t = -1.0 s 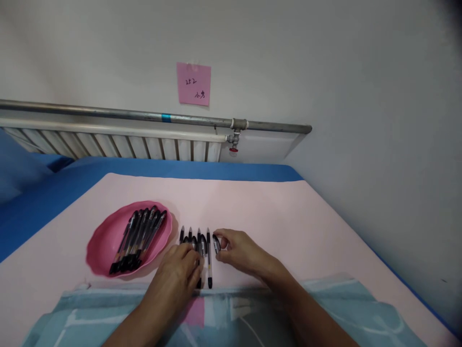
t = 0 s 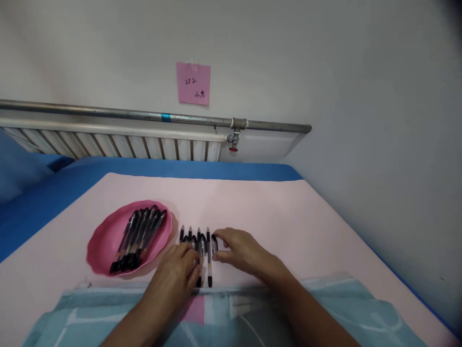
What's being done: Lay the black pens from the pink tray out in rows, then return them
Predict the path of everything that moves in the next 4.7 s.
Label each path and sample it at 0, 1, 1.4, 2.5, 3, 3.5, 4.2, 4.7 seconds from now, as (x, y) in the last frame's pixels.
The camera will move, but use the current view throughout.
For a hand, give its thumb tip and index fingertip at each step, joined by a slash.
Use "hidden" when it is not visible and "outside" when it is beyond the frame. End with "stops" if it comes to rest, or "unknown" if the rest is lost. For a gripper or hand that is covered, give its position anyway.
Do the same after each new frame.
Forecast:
black gel pen: hidden hidden (127, 232) (233, 249) (224, 247) (228, 253) (220, 257) (218, 257)
clear and black pen cap: hidden hidden (129, 217) (273, 212) (246, 234) (234, 242) (224, 245) (223, 245)
left hand: (199, 262)/(201, 266) (125, 223)/(127, 223) (130, 230)/(126, 237) (238, 245)/(238, 257) (229, 237)/(228, 237) (205, 224)/(202, 219) (203, 240)/(208, 240) (211, 246)/(219, 239)
right hand: (216, 257)/(213, 242) (211, 242)/(211, 232) (213, 241)/(212, 236) (272, 204)/(266, 213) (239, 234)/(238, 240) (229, 245)/(234, 252) (222, 249)/(225, 257) (223, 250)/(224, 257)

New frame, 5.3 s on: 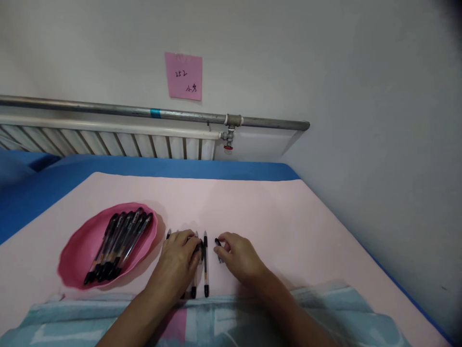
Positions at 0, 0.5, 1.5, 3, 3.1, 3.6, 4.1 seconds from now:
clear and black pen cap: (219, 248) (216, 252) (213, 253) (209, 252) stops
clear and black pen cap: hidden hidden hidden hidden hidden (136, 215) (145, 201)
left hand: (198, 248)/(203, 241) (196, 249)/(204, 239) (196, 252)/(205, 242) (118, 220)/(115, 221) (119, 219)/(116, 220) (133, 223)/(129, 231) (140, 213)/(144, 218)
right hand: (217, 247)/(216, 242) (223, 258)/(212, 247) (220, 256)/(210, 246) (218, 248)/(211, 246) stops

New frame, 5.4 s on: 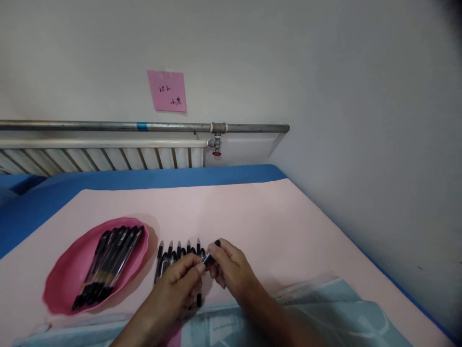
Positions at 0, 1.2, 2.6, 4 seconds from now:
black gel pen: (191, 273) (190, 271) (209, 272) (208, 270)
clear and black pen cap: (212, 253) (252, 226) (218, 251) (212, 260)
left hand: (207, 259)/(208, 273) (200, 256)/(204, 262) (206, 278)/(210, 279) (207, 285)/(214, 282)
right hand: (210, 244)/(213, 261) (249, 217)/(249, 226) (212, 250)/(217, 260) (214, 256)/(211, 248)

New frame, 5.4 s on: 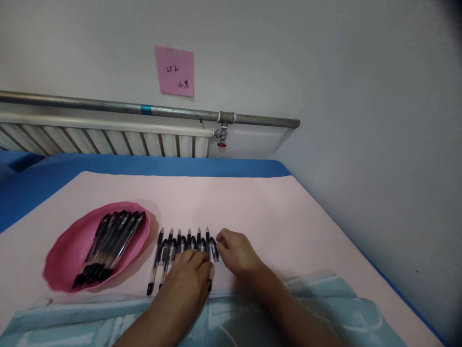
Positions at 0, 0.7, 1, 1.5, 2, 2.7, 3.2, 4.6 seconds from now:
black gel pen: hidden hidden (125, 237) (123, 236) (157, 238) (200, 262) (198, 265) (202, 261)
clear and black pen cap: hidden hidden (136, 220) (134, 215) (170, 213) (217, 244) (216, 244) (250, 227)
left hand: (207, 273)/(215, 271) (185, 242)/(193, 242) (134, 225)/(135, 229) (129, 221)/(128, 230) (166, 223)/(164, 234) (210, 253)/(209, 264) (213, 250)/(209, 264) (214, 254)/(216, 260)
right hand: (222, 243)/(215, 244) (217, 237)/(215, 244) (217, 238)/(216, 246) (218, 239)/(217, 247) (218, 237)/(217, 246) (218, 229)/(217, 241) (218, 228)/(219, 239) (249, 212)/(249, 221)

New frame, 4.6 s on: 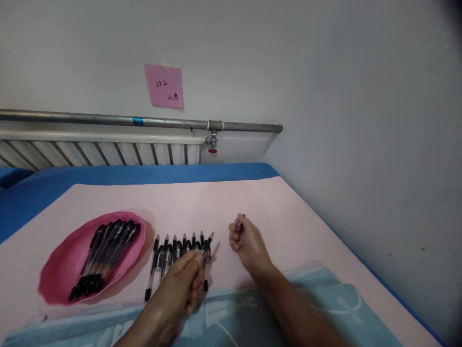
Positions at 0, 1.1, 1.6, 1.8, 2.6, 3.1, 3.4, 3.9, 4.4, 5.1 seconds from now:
black gel pen: (197, 260) (216, 256) stops
clear and black pen cap: (240, 226) (218, 234) (217, 236) (221, 235) (219, 248) stops
black gel pen: hidden hidden hidden hidden hidden hidden hidden hidden (117, 246) (134, 244)
clear and black pen cap: hidden hidden hidden hidden hidden hidden hidden hidden (129, 228) (141, 216)
left hand: (207, 253)/(210, 259) (211, 273)/(217, 276) (211, 275)/(216, 275) (213, 274)/(218, 271) (209, 277)/(214, 270) (202, 268)/(208, 263) (150, 232)/(151, 228) (128, 240)/(125, 244) (131, 235)/(124, 236) (144, 227)/(144, 231)
right hand: (239, 212)/(239, 221) (214, 234)/(216, 241) (212, 235)/(214, 244) (215, 233)/(216, 243) (224, 244)/(218, 245) (221, 244)/(215, 245) (221, 240)/(216, 246) (221, 236)/(216, 243) stops

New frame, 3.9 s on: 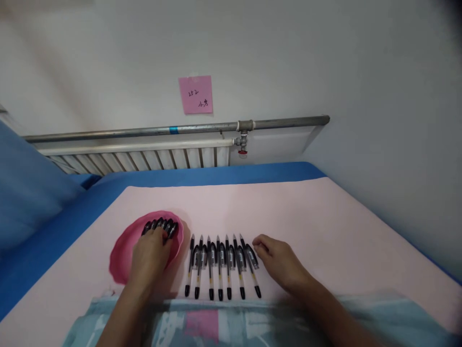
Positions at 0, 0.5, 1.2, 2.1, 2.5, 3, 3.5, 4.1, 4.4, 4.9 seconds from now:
black gel pen: hidden (161, 242) (177, 242) (235, 271) (237, 267) (263, 259) (262, 261) (260, 262) (260, 264) (260, 266)
clear and black pen cap: hidden (169, 227) (180, 217) (246, 253) (265, 244) (273, 238) (262, 237) (262, 252) (262, 254) (269, 246)
left hand: (169, 237)/(166, 241) (171, 233)/(165, 233) (184, 227)/(182, 231) (245, 268)/(241, 285) (237, 262)/(243, 272) (250, 272)/(255, 282) (255, 284)/(258, 290) (254, 285)/(255, 288) stops
right hand: (257, 244)/(252, 250) (257, 245)/(252, 250) (257, 243)/(254, 251) (249, 236)/(250, 251) (262, 237)/(266, 240) (265, 234)/(269, 239) (259, 238)/(262, 247) (261, 255)/(261, 260) (262, 259)/(261, 262) (269, 251)/(268, 254)

